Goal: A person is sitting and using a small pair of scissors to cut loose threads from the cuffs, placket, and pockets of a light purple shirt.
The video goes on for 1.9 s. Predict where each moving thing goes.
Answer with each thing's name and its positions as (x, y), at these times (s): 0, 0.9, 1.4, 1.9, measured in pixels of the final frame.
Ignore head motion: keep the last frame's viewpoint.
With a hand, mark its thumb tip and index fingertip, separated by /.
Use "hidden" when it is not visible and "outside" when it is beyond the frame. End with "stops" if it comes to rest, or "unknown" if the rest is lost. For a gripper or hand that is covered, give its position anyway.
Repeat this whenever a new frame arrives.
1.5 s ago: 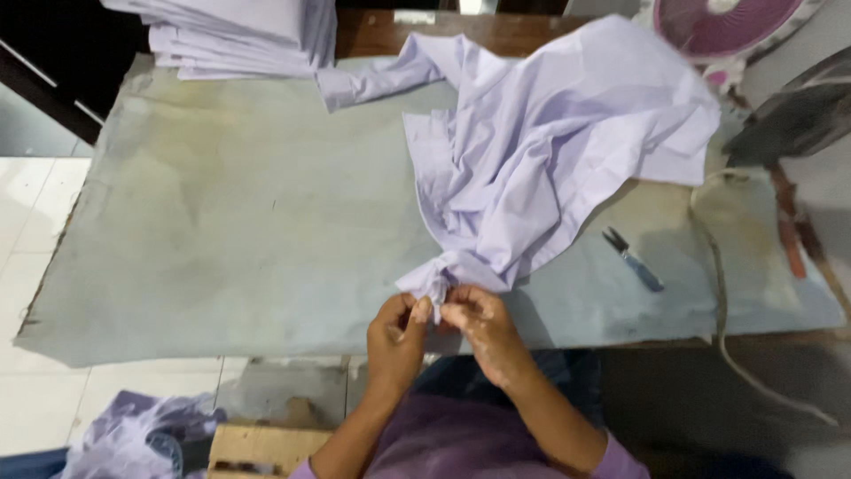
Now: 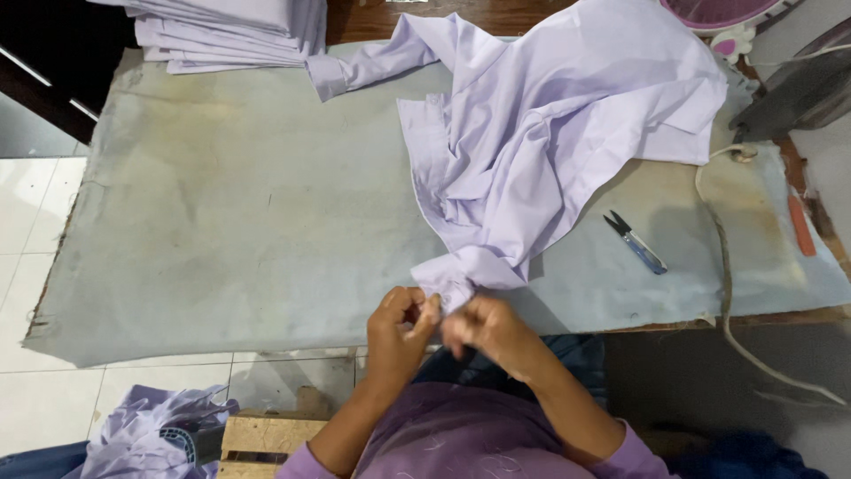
light purple shirt: (548, 136) (544, 134) (534, 138) (438, 124)
small blue-handled thread scissors: (637, 243) (637, 243) (641, 244) (678, 217)
left hand: (433, 303)/(424, 315) (432, 301)/(436, 308) (379, 230)/(361, 247) (188, 65)/(179, 44)
right hand: (440, 335)/(449, 343) (473, 297)/(472, 293) (638, 243)/(650, 237) (647, 199)/(635, 199)

